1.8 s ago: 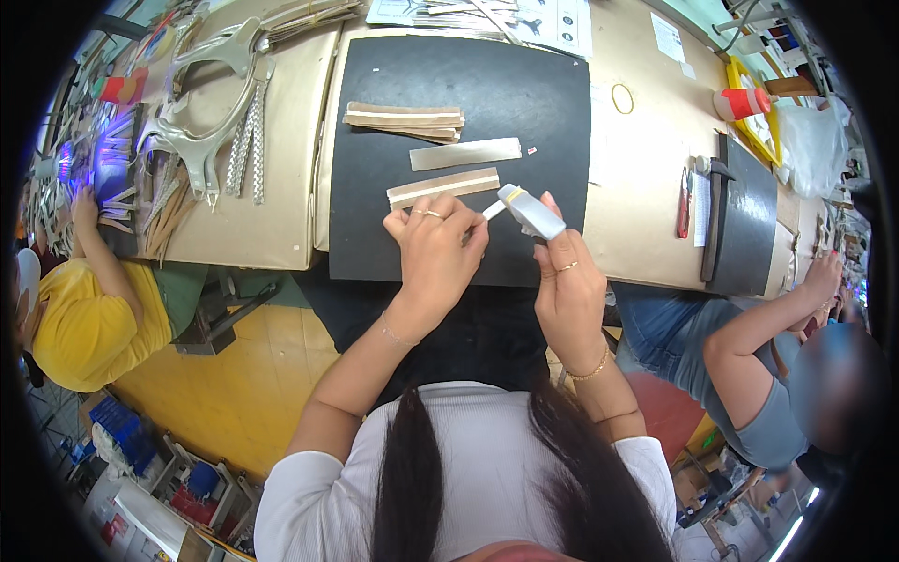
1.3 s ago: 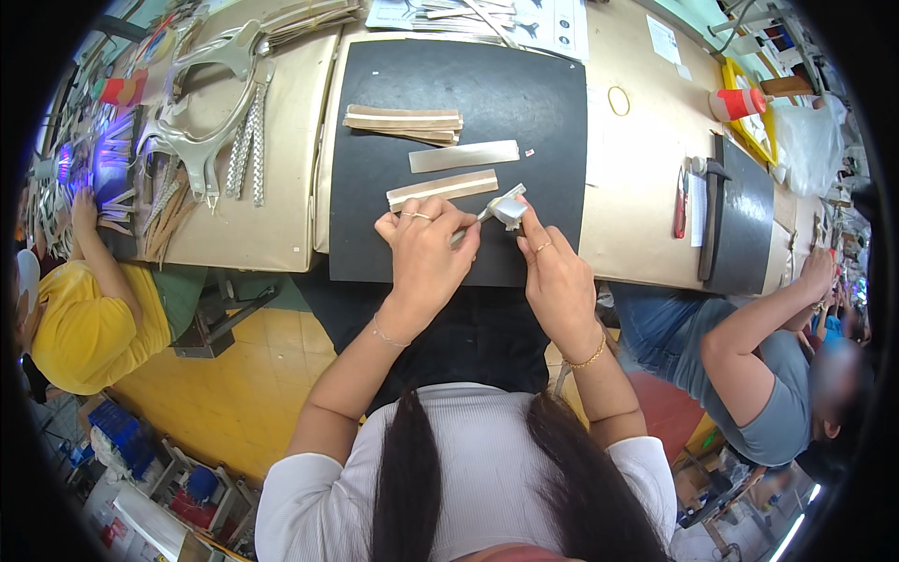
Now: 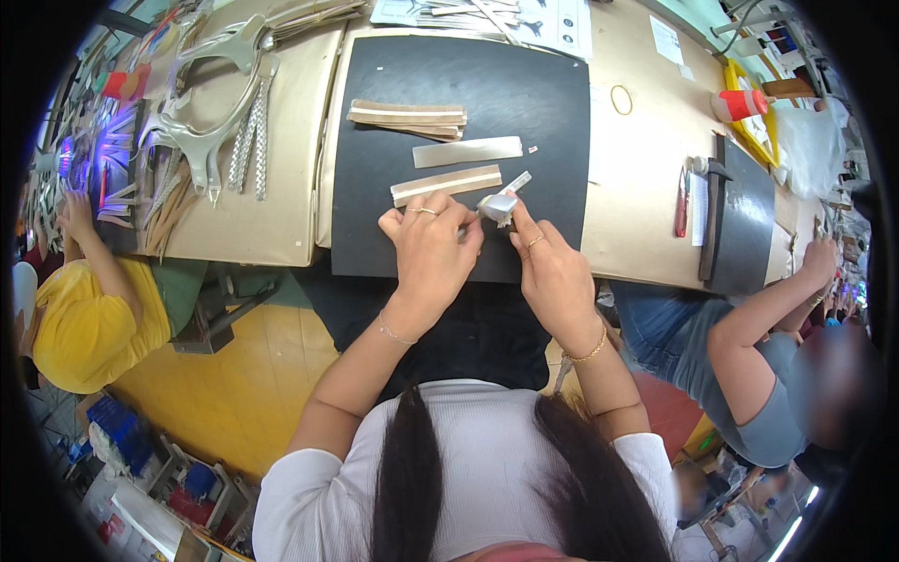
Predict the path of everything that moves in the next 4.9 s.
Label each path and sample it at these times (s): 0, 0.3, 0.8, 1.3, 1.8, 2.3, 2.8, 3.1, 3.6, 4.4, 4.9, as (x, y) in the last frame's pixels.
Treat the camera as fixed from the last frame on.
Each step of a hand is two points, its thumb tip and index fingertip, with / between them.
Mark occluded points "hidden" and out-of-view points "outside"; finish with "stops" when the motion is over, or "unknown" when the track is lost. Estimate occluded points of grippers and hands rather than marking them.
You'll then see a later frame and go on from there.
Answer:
hammer with tape-wrapped silver head: (497, 209) (493, 214) (507, 221) (491, 212) (483, 215) (483, 219) (477, 221) (472, 228) (474, 232) (462, 235) (542, 182)
left hand: (475, 223)/(467, 224) (471, 229)/(465, 226) (465, 232)/(458, 231) (465, 231)/(458, 225) (463, 228)/(457, 228) (455, 238)/(449, 232) (456, 237)/(449, 236) (457, 236)/(450, 238) (452, 243)/(446, 241) (443, 257)/(442, 245) (478, 233)/(481, 213)
right hand: (516, 241)/(512, 193) (515, 245)/(508, 198) (506, 248)/(506, 197) (506, 244)/(501, 198) (507, 246)/(499, 194) (500, 249)/(493, 204) (497, 255)/(490, 203) (495, 258)/(484, 209) (490, 262)/(483, 213) (491, 264)/(478, 210) (554, 213)/(559, 162)

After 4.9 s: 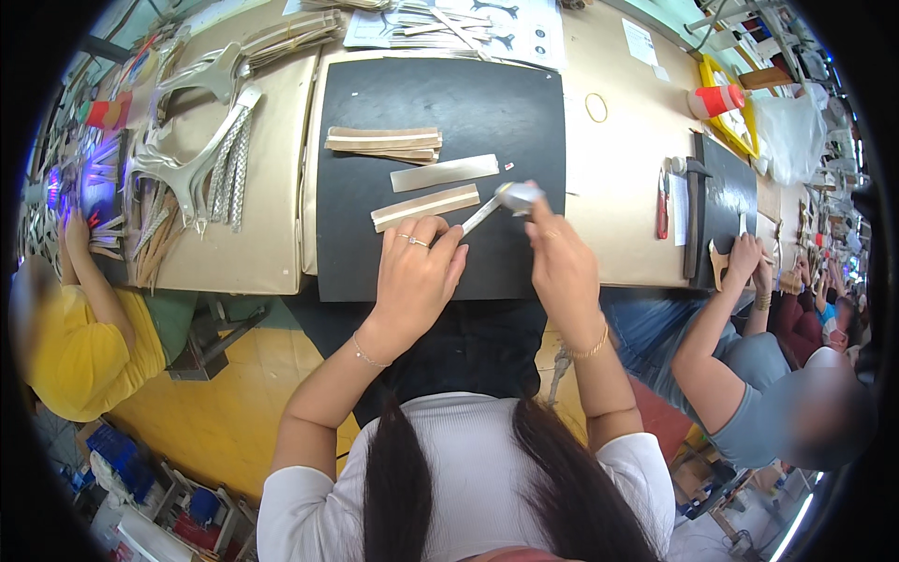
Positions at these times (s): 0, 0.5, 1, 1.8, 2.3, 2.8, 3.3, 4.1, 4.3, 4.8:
hammer with tape-wrapped silver head: (520, 198) (546, 180) (567, 199) (524, 219) (513, 219) (504, 220) stops
silver and tan strip: (475, 221) (478, 215) (459, 53) hidden hidden hidden hidden hidden hidden hidden
silver and tan strip: (426, 207) (426, 207) (426, 207) (445, 236) (449, 240) (446, 239) (445, 239) (442, 241) stops
left hand: (460, 252)/(461, 232) (457, 235)/(458, 226) (464, 60)/(456, 64) (468, 233)/(471, 218) (467, 238)/(474, 224) (469, 241)/(475, 226) (479, 242)/(478, 227) (478, 229)/(473, 224) stops
right hand: (533, 227)/(534, 177) (556, 209)/(559, 176) (569, 227)/(575, 202) (536, 247)/(537, 215) (524, 249)/(526, 208) (518, 248)/(517, 202) (515, 245)/(513, 203) (518, 255)/(519, 212) stops

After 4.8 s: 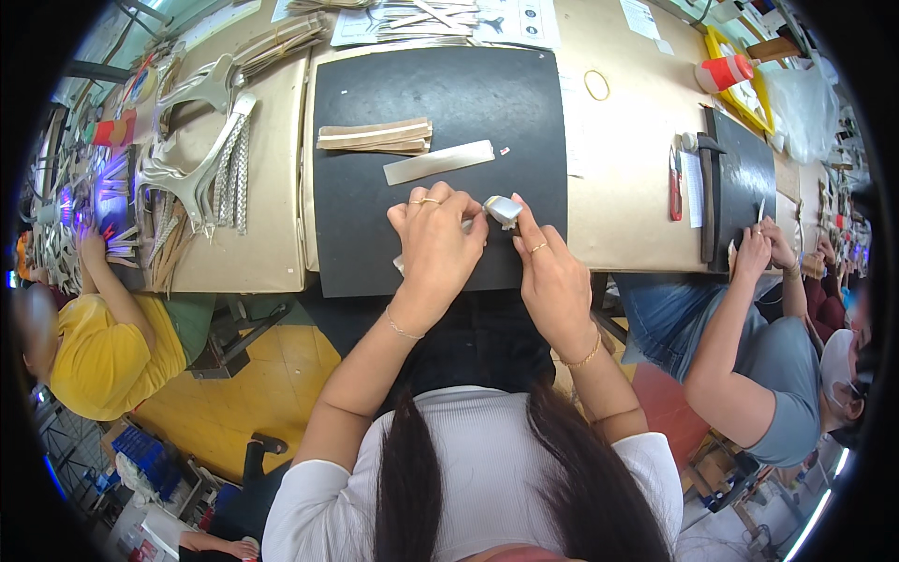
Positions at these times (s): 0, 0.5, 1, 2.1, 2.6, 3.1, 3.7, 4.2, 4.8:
hammer with tape-wrapped silver head: (503, 211) (517, 198) (496, 208) (490, 213) (486, 213) (484, 218) (484, 214) (498, 193) (490, 200)
silver and tan strip: (444, 237) (445, 238) (453, 235) (447, 239) (450, 239) (445, 242) (448, 242) (469, 217) (465, 217)
left hand: (480, 218)/(472, 216) (480, 216)/(472, 216) (471, 226)/(465, 221) (464, 231)/(460, 224) (465, 230)/(460, 227) (459, 238)/(453, 231) (456, 235)/(452, 234) (478, 211)/(473, 207) (468, 217)/(462, 219)
right hand: (517, 241)/(515, 196) (520, 233)/(523, 183) (511, 239)/(508, 194) (505, 243)/(500, 197) (510, 247)/(502, 194) (501, 250)/(494, 203) (501, 249)/(496, 197) (515, 226)/(511, 179) (511, 231)/(505, 179)

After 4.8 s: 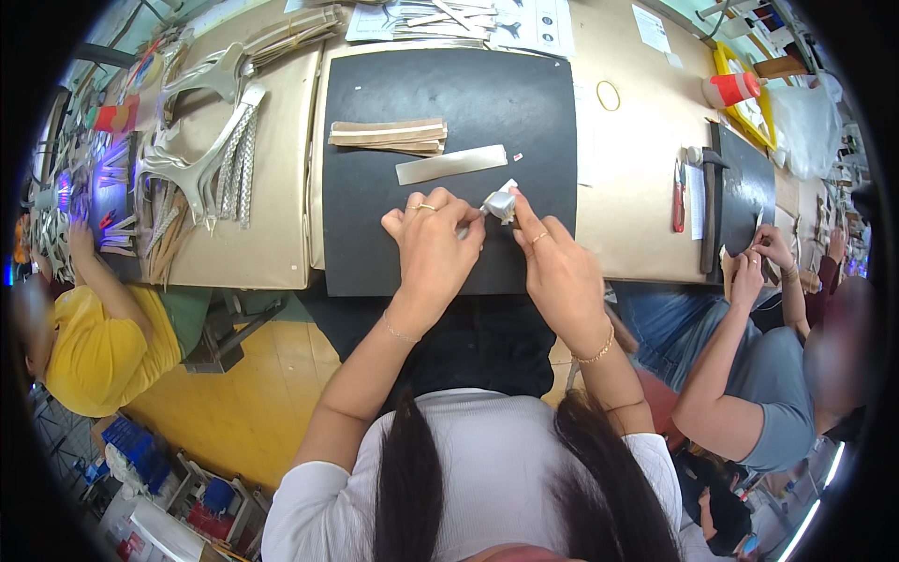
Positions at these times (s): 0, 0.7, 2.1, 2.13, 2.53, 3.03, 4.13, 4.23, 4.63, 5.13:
hammer with tape-wrapped silver head: (501, 205) (524, 208) (491, 227) (497, 215) (558, 167) (542, 169) (500, 203) (501, 203) (492, 209) (493, 209)
silver and tan strip: (473, 221) (477, 217) (478, 224) (476, 217) (492, 199) (494, 199) (485, 205) stops
right hand: (520, 236)/(517, 184) (518, 238)/(517, 186) (516, 252)/(507, 202) (519, 248)/(508, 199) (555, 204)/(567, 155) (561, 204)/(560, 158) (516, 233)/(510, 186) (517, 232)/(511, 185) (513, 237)/(508, 185) (508, 239)/(502, 191)

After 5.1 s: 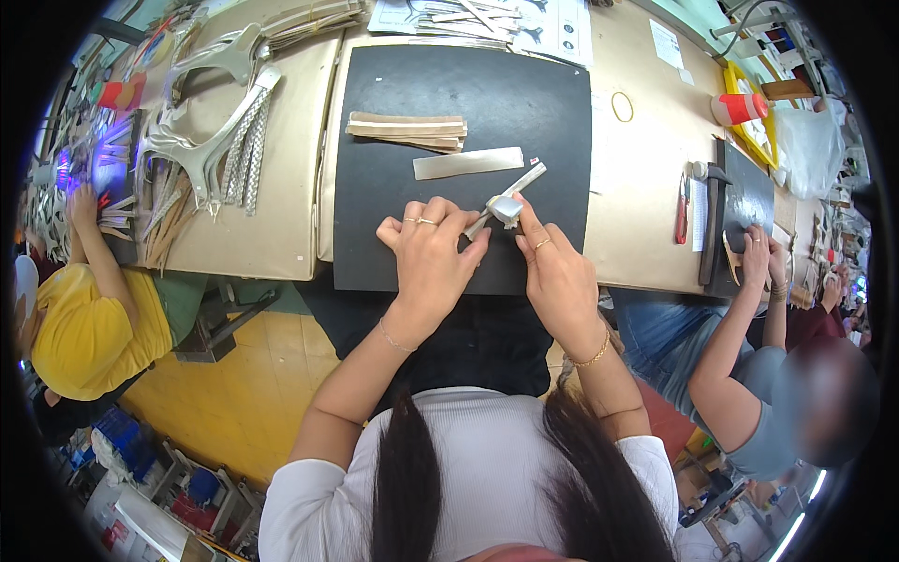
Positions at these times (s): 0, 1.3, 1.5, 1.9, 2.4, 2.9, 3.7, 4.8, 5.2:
hammer with tape-wrapped silver head: (506, 211) (499, 223) (523, 222) (485, 227) (500, 235) (480, 229) (479, 232) (542, 196) (529, 184)
left hand: (478, 231)/(472, 224) (468, 233)/(463, 231) (466, 232)/(463, 234) (466, 236)/(461, 234) (461, 239)/(455, 241) (458, 250)/(456, 235) (455, 260)/(459, 240) (476, 233)/(480, 212) (475, 229)/(479, 213)
right hand: (519, 241)/(516, 194) (512, 251)/(513, 198) (517, 250)/(522, 195) (503, 256)/(499, 205) (503, 259)/(501, 205) (497, 257)/(489, 211) (505, 262)/(489, 211) (535, 224)/(540, 173) (542, 212)/(545, 166)

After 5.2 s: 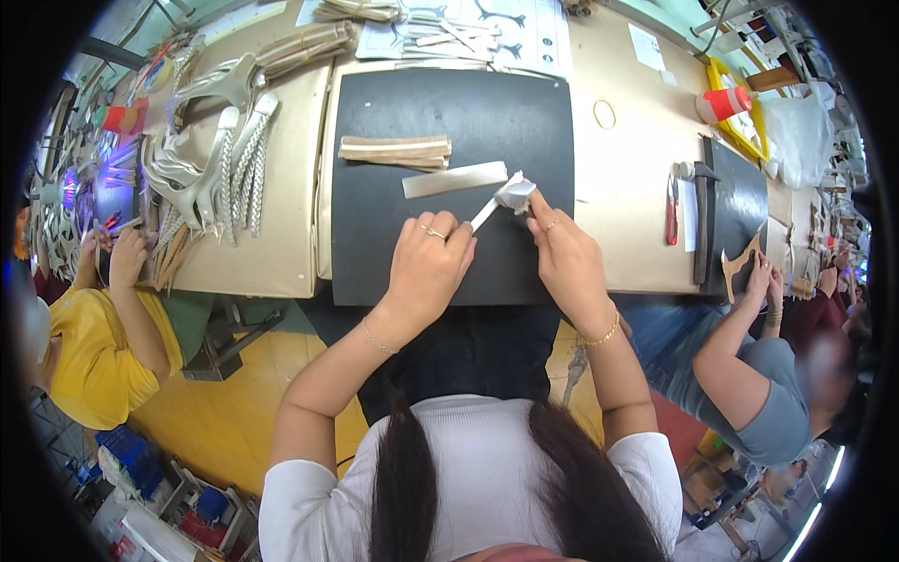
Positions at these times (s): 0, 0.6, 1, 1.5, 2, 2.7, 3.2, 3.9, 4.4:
hammer with tape-wrapped silver head: (515, 197) (579, 203) (568, 206) (499, 201) (469, 187) (546, 244) (531, 259) (519, 263) (529, 269)
silver and tan strip: (483, 215) (468, 58) hidden hidden hidden hidden hidden hidden hidden
silver and tan strip: (455, 178) (455, 178) (463, 187) (462, 216) (462, 264) (460, 275) stops
stack of tan strips: (395, 150) (395, 150) (395, 150) (429, 166) (425, 176) stops
left hand: (466, 243)/(469, 227) (476, 66)/(470, 73) (478, 190)/(478, 182) (477, 254)/(484, 227) (483, 285)/(488, 266) (486, 269)/(488, 256) (484, 282)/(495, 267) stops
right hand: (530, 223)/(529, 179) (583, 229)/(581, 203) (577, 230)/(574, 203) (514, 229)/(514, 189) (493, 211)/(484, 169) (558, 271)/(556, 240) (541, 286)/(543, 244) (531, 290)/(530, 248) (532, 296)/(535, 250)

